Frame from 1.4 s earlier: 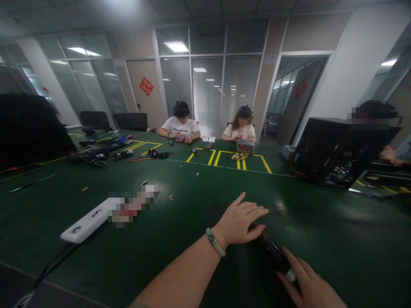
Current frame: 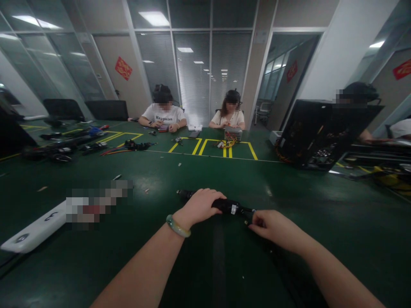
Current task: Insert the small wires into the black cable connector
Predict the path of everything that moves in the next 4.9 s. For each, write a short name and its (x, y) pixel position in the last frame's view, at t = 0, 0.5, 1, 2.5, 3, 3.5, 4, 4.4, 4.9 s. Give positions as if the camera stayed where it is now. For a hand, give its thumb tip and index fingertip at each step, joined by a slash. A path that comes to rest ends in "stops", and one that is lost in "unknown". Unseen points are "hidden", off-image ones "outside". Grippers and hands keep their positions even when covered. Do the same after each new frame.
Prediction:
black cylindrical connector body: (215, 204) (209, 204) stops
black cable with small wires: (267, 242) (260, 239) (261, 239) (255, 235) stops
left hand: (221, 211)/(227, 199) (219, 213)/(225, 202) (238, 214)/(240, 210) stops
right hand: (252, 227)/(256, 230) (247, 212)/(247, 216) (249, 216)/(248, 218) (244, 214)/(242, 216) stops

